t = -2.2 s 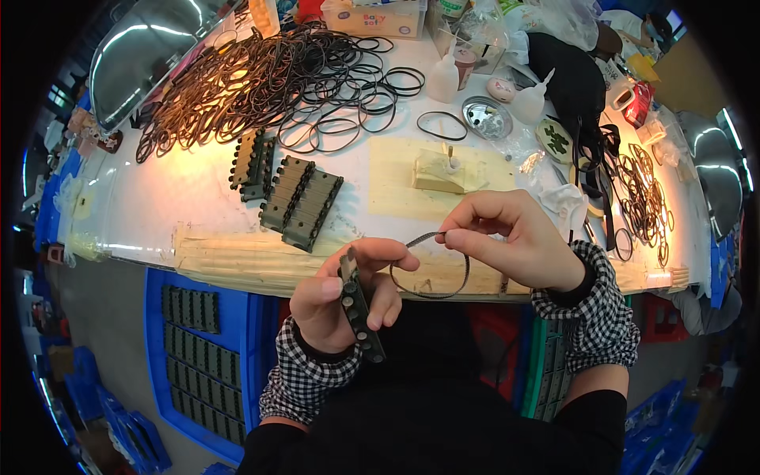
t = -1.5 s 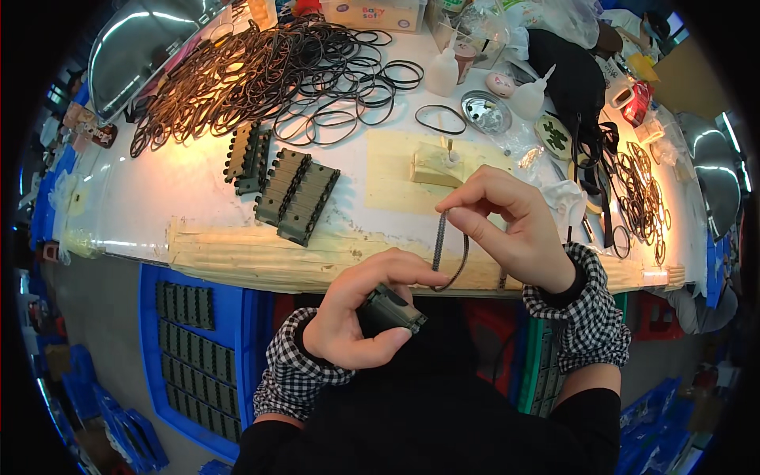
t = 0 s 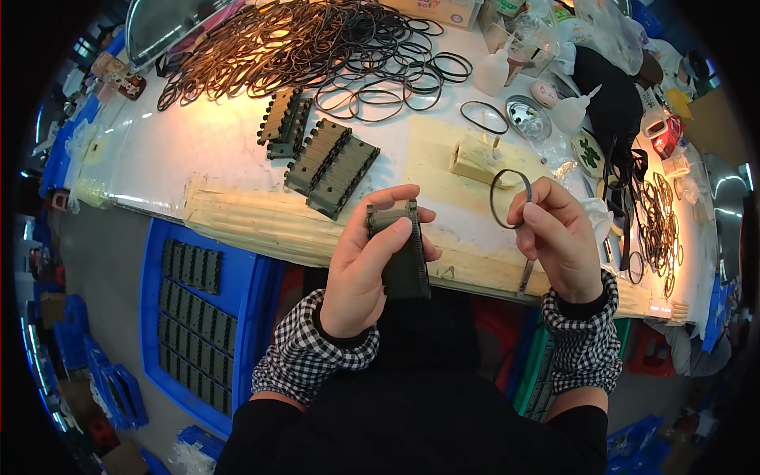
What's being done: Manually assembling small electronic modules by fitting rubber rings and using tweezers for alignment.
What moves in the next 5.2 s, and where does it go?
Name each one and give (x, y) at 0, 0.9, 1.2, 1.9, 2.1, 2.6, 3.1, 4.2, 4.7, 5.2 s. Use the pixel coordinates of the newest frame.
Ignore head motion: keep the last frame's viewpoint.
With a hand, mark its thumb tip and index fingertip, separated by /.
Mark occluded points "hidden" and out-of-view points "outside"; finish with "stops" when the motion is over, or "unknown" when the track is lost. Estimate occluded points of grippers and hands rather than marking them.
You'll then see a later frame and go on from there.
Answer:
dark green toy tank chassis: (401, 252) (401, 248) (414, 247) (414, 238) (417, 231) (413, 231) (413, 230) (422, 232) (417, 237) (424, 244)
black rubber track ring: (511, 198) (493, 227) (475, 230) (452, 211) (438, 209) (438, 214) (451, 215) (451, 201) (445, 198) (456, 219)
left hand: (397, 226)/(413, 190) (408, 235)/(412, 190) (389, 218)/(413, 184) (417, 230)/(411, 179) (436, 246)/(411, 176) (431, 251)/(398, 175) (428, 250)/(395, 179) (426, 230)/(408, 170) (414, 222)/(414, 183) (409, 224)/(431, 196)
right hand: (529, 207)/(525, 207) (511, 223)/(500, 223) (498, 222)/(483, 222) (464, 232)/(463, 222) (444, 239)/(445, 232) (453, 232)/(457, 230) (451, 229)/(454, 230) (441, 234)/(450, 237) (434, 245)/(445, 242) (440, 252)/(463, 245)

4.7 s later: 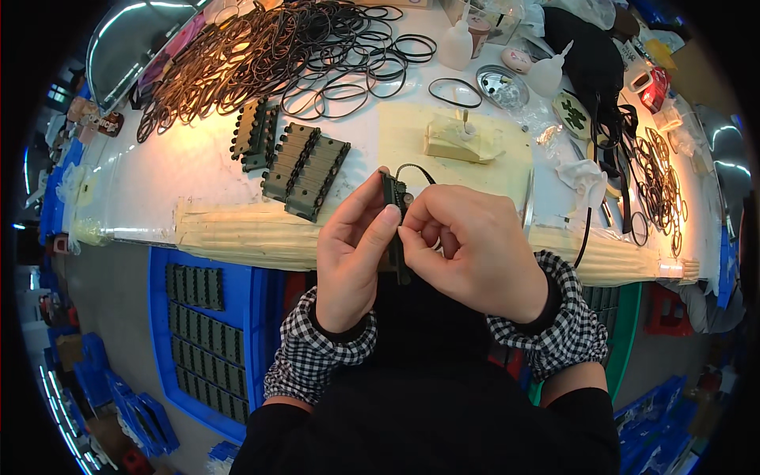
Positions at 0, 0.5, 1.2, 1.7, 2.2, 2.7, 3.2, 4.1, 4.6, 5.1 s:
dark green toy tank chassis: (397, 228) (404, 234) (411, 256) (409, 252) (412, 249) (430, 258) (428, 259) (408, 217) stops
black rubber track ring: (416, 184) (430, 204) (431, 262) (428, 259) (431, 261) (440, 263) (437, 265) (414, 213) stops
left hand: (390, 213)/(387, 173) (384, 216)/(406, 184) (408, 227)/(433, 199) (403, 220)/(422, 193) (409, 225)/(409, 184) (418, 239)/(418, 201) (412, 241)/(414, 216) (381, 183)/(383, 166) stops
right hand: (412, 234)/(422, 230) (415, 242)/(437, 231) (439, 221)/(436, 206) (442, 224)/(430, 208) (445, 235)/(434, 215) (448, 237)/(437, 218) (445, 246)/(438, 222) (436, 261)/(437, 250) (437, 262)/(442, 250) (440, 269)/(438, 262)

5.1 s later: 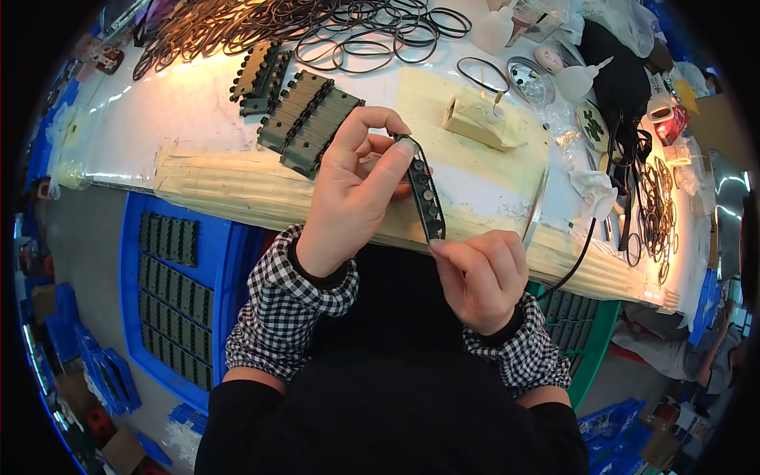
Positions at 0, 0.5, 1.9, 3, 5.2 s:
left hand: (398, 146)/(403, 128) (398, 142)/(403, 124) (396, 151)/(401, 129) (403, 170)/(403, 146) (394, 163)/(397, 141)
right hand: (441, 251)/(442, 244) (452, 258)/(456, 236) (445, 222)/(458, 228) (427, 161)/(425, 175) unknown

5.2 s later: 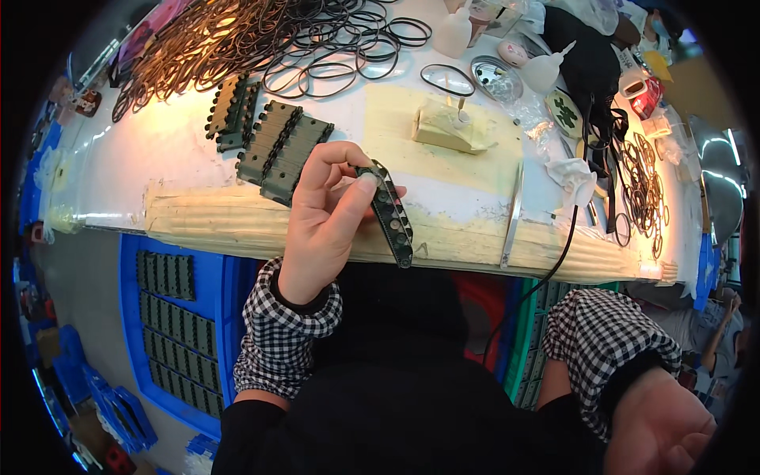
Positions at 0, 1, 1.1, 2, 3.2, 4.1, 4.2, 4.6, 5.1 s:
dark green toy tank chassis: (391, 215) (387, 215) (389, 215) (405, 231) (408, 228) (406, 216) (398, 218) (410, 214) (412, 214)
black rubber track ring: (395, 213) (392, 212) (394, 213) (406, 235) (408, 234) (405, 223) (398, 224) (398, 203) (400, 203)
left hand: (368, 182)/(368, 160) (368, 181)/(369, 162) (368, 183)/(369, 164) (424, 246)/(422, 208) (411, 235)/(408, 211) (407, 221)/(399, 197) (402, 223)/(397, 196) (385, 203)/(397, 186) (388, 208)/(397, 190)

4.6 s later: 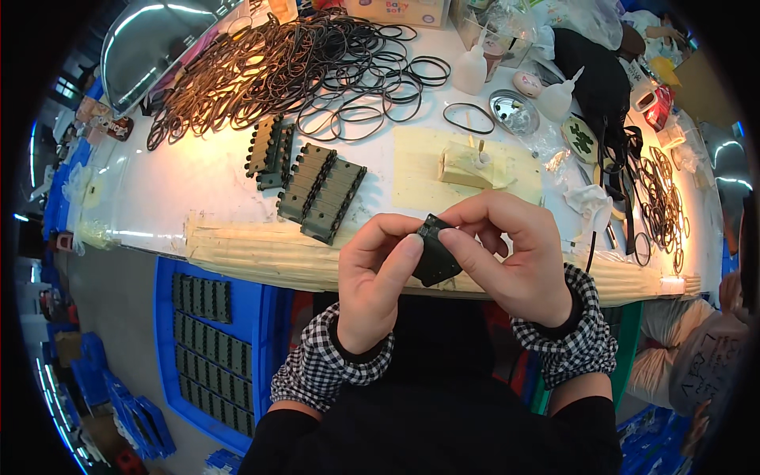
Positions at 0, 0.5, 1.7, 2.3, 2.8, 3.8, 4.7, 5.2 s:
dark green toy tank chassis: (436, 253) (438, 253) (421, 249) (421, 249) (422, 248) (421, 244) (432, 246) (436, 255)
black rubber track ring: (425, 243) (427, 243) (420, 257) (420, 259) (421, 259) (425, 257) (431, 258) (434, 266)
metal tweezers: (535, 211) (535, 211) (535, 211) (535, 211) (535, 211) (535, 211) (551, 255) (506, 292)
left hand: (414, 244)/(424, 228) (417, 248)/(425, 232) (417, 261)/(411, 238) (422, 262)/(411, 242) (427, 261)/(414, 243) (427, 259)/(420, 242) (429, 263)/(424, 245) (435, 270)/(429, 252)
right hand: (449, 240)/(449, 223) (451, 239)/(449, 222) (442, 248)/(438, 222) (445, 251)/(438, 223) (446, 258)/(437, 228) (453, 257)/(447, 239) (552, 252)/(557, 240) (481, 310)/(484, 280)

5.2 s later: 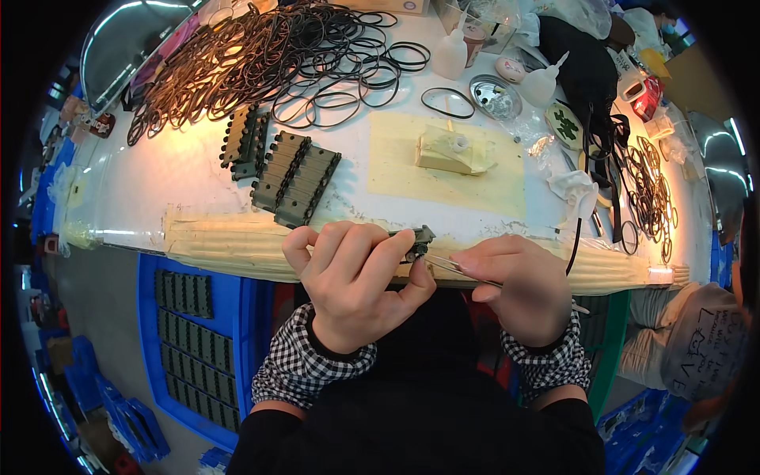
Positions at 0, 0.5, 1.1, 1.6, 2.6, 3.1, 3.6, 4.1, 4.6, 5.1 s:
dark green toy tank chassis: (413, 242) (415, 245) (409, 241) (404, 239) (416, 189) (423, 193) (423, 193) (423, 193) (424, 193) (408, 198)
black rubber track ring: (412, 254) (416, 258) (416, 255) (403, 250) (412, 202) (418, 206) (418, 206) (419, 206) (419, 206) (410, 211)
metal tweezers: (487, 280) (485, 275) (502, 318) (506, 329) (558, 192) (529, 180) (528, 182) (523, 186) (523, 183) (512, 183)
thin glue applicator needle: hidden hidden (502, 135) (502, 135) (490, 134) (463, 174) (462, 173) (477, 137) (461, 169) (472, 141)
left hand: (413, 258)/(405, 239) (412, 265)/(412, 245) (412, 261)/(413, 244) (404, 257)/(399, 238) (411, 207)/(408, 181) (425, 209)/(418, 186) unknown
right hand: (462, 299)/(464, 267) (463, 290)/(466, 262) (452, 301)/(453, 275) (448, 321)/(456, 298) (513, 139)/(519, 127) (487, 151)/(479, 155) (488, 150)/(481, 153) (501, 139)/(507, 138) (483, 151)/(477, 154) (491, 134)/(495, 134)

